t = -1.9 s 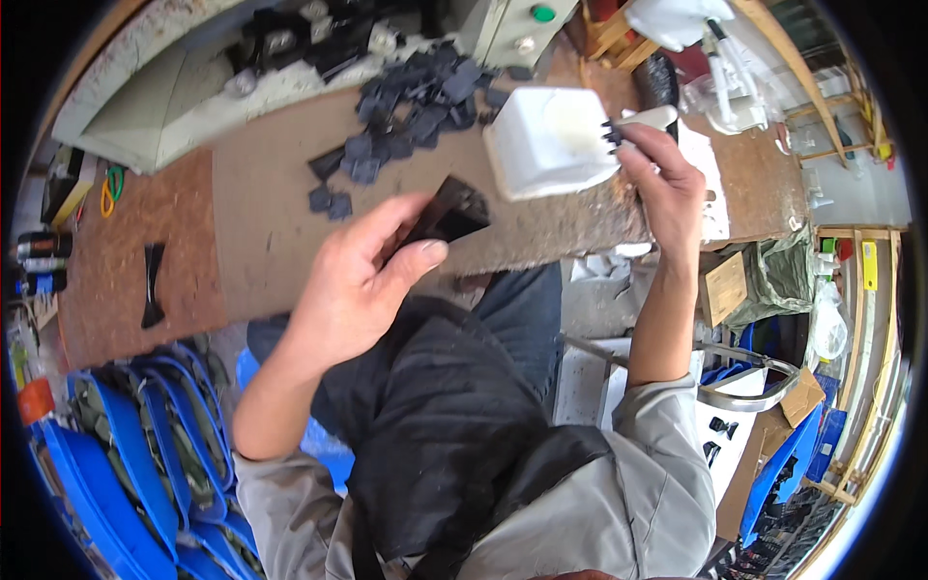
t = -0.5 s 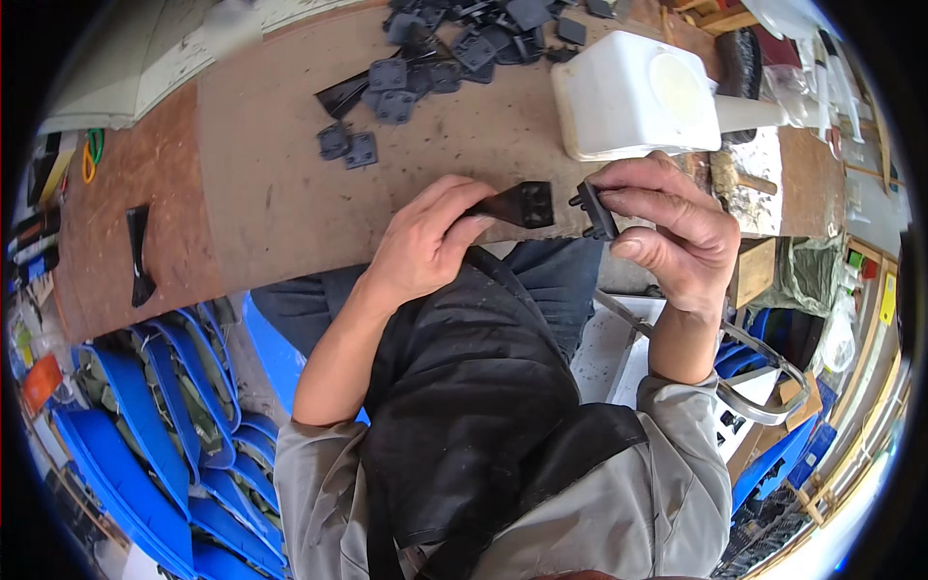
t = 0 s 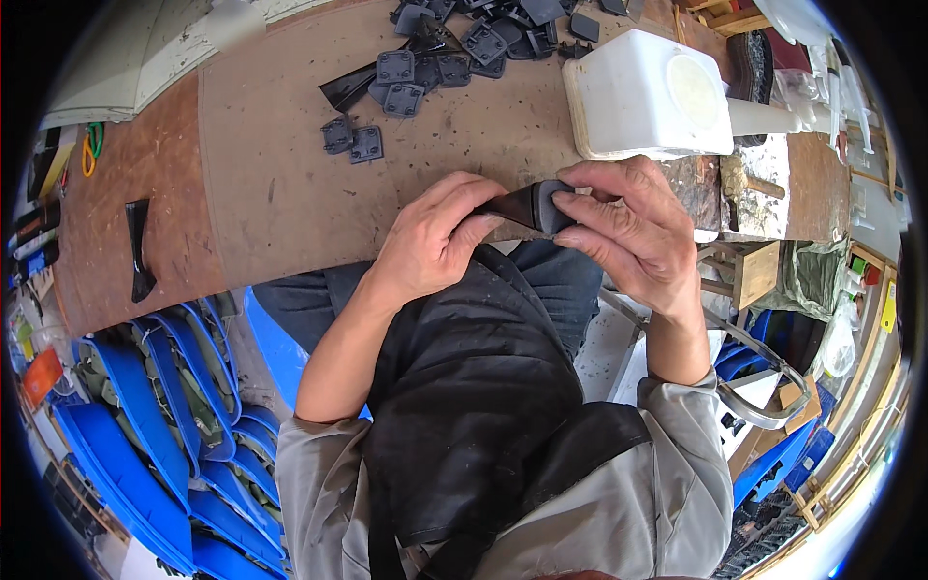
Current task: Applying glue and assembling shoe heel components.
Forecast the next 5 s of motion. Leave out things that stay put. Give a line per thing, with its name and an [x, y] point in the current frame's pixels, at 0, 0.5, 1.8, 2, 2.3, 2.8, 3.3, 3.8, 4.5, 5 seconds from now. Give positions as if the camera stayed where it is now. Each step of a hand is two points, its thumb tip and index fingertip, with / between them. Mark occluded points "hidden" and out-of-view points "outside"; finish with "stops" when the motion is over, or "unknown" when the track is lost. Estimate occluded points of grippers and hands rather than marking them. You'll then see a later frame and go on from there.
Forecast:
black flared shoe heel: [500, 207] [513, 296] [135, 253] stops
black flared shoe heel: [358, 83] [358, 83] [346, 58] [239, 112] [275, 150] [326, 435] [490, 374] [481, 192] [480, 208] [479, 205]
dark square heel cap: [365, 144] [365, 144] [391, 132] [483, 162] [489, 153] [493, 148] [661, 182] [701, 85] [711, 115] [550, 195]
left hand: [495, 220]/[500, 194] [501, 277]/[496, 272] [341, 77]/[329, 47] [278, 99]/[232, 51] [305, 149]/[295, 125] [352, 346]/[360, 347] [496, 364]/[475, 322] [483, 206]/[472, 176] [482, 219]/[474, 190] [493, 218]/[488, 184]
right hand: [564, 244]/[561, 196] [527, 302]/[551, 193] [399, 152]/[405, 126] [485, 162]/[487, 156] [520, 162]/[526, 142] [489, 172]/[501, 150] [662, 208]/[667, 167] [706, 108]/[711, 83] [718, 147]/[721, 111] [562, 235]/[560, 185]

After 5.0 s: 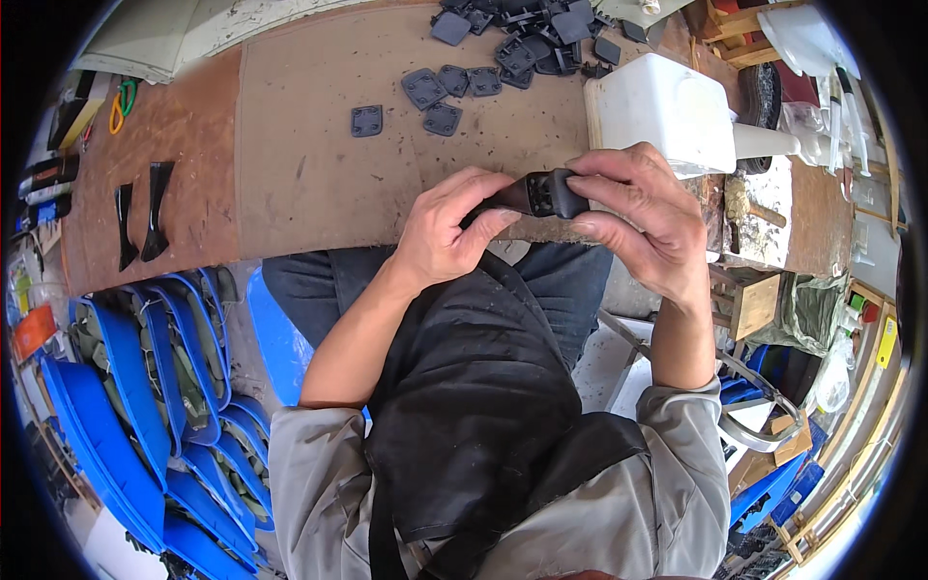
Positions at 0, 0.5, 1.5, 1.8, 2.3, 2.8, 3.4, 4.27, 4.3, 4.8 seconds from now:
black flared shoe heel: [500, 200] [501, 195] [183, 186] [185, 213] stops
black flared shoe heel: hidden hidden hidden outside [286, 24] [383, 126] [385, 125] [466, 164] [466, 165] [483, 221]
dark square heel cap: [567, 193] [545, 182] hidden hidden hidden hidden hidden hidden hidden hidden
dark square heel cap: [442, 119] [442, 119] [443, 120] [489, 141] [529, 190] [523, 186] [527, 198] [718, 114] stops
left hand: [511, 216]/[509, 184] [515, 210]/[511, 181] [205, 169]/[191, 171] [303, 2]/outside [299, 79]/[290, 46] [403, 174]/[399, 144] [394, 125]/[381, 87] [467, 187]/[464, 149] [469, 189]/[465, 150] [499, 229]/[510, 175]
right hand: [576, 230]/[577, 183] [548, 227]/[547, 175] [441, 130]/[459, 94] [487, 157]/[492, 139] [511, 199]/[523, 169] [523, 210]/[536, 179] [528, 214]/[533, 186] [710, 140]/[717, 114] [711, 139]/[718, 114] [721, 140]/[727, 118]

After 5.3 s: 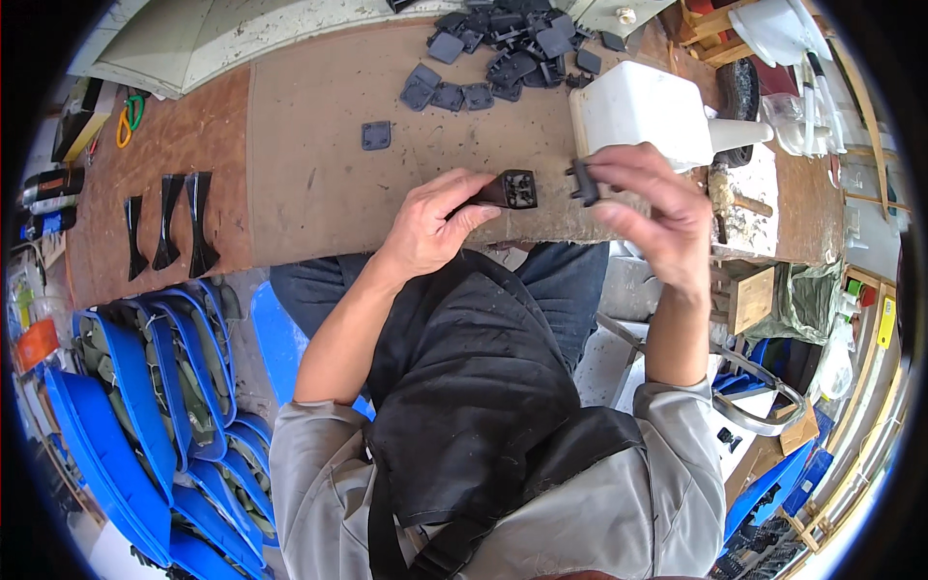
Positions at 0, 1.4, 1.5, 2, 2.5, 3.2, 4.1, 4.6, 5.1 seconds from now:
black flared shoe heel: [490, 193] [490, 357] [438, 311] [290, 232] [232, 200] stops
black flared shoe heel: hidden hidden hidden hidden outside [322, 159] [395, 310] [480, 213] [473, 189]
dark square heel cap: [584, 183] [548, 255] [492, 230] hidden hidden hidden hidden hidden hidden
dark square heel cap: [377, 136] [377, 136] [377, 136] [377, 132] [494, 188] [484, 197] [593, 173] [662, 163] [680, 106]
left hand: [496, 215]/[492, 185] [504, 338]/[494, 347] [457, 298]/[438, 311] [263, 128]/[243, 125] [411, 18]/outside [347, 160]/[342, 143] [427, 288]/[424, 241] [474, 233]/[470, 185] [478, 202]/[467, 180]
right hand: [598, 213]/[598, 170] [513, 332]/[524, 237] [489, 312]/[488, 226] [373, 152]/[387, 126] [497, 221]/[507, 191] [497, 215]/[501, 185] [481, 195]/[489, 177] [649, 180]/[656, 155] [683, 132]/[689, 112]

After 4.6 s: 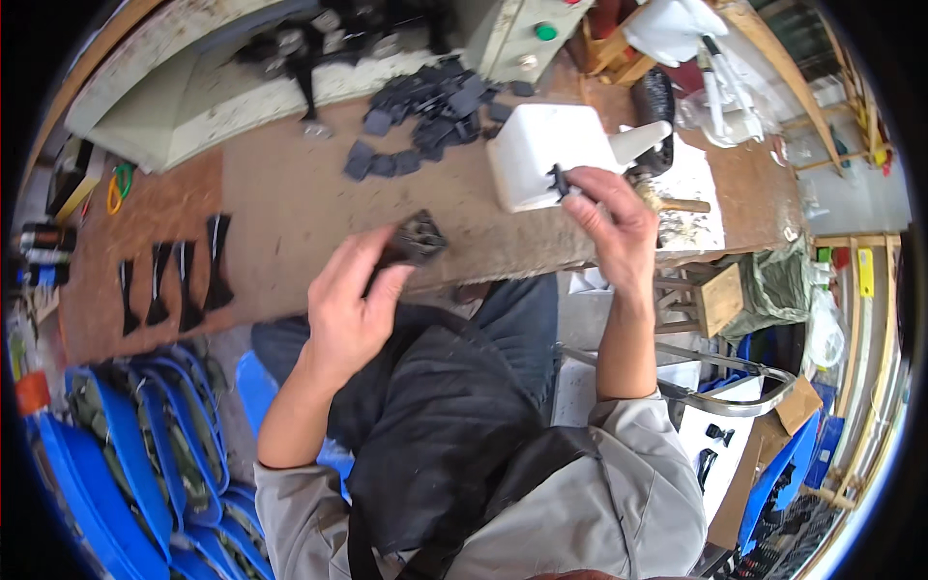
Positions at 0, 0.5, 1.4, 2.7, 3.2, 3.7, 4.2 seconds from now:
black flared shoe heel: [402, 246] [413, 237] [426, 236] [389, 331] [110, 282] [112, 304] [112, 304]
black flared shoe heel: [307, 94] [307, 94] [307, 94] [307, 94] [307, 94] [307, 94] [329, 159]
dark square heel cap: [560, 183] [577, 126] [457, 193] [380, 288] hidden hidden hidden
dark square heel cap: hidden hidden hidden hidden hidden [380, 161] [449, 193]
left hand: [407, 268]/[398, 229] [421, 249]/[411, 231] [430, 249]/[424, 227] [398, 334]/[411, 344] [120, 285]/[118, 297] [305, 97]/[273, 99] [336, 152]/[343, 143]
right hand: [556, 201]/[562, 178] [590, 154]/[594, 134] [506, 232]/[497, 197] [432, 365]/[409, 254] [407, 254]/[412, 226] [376, 177]/[383, 141] [451, 218]/[436, 188]

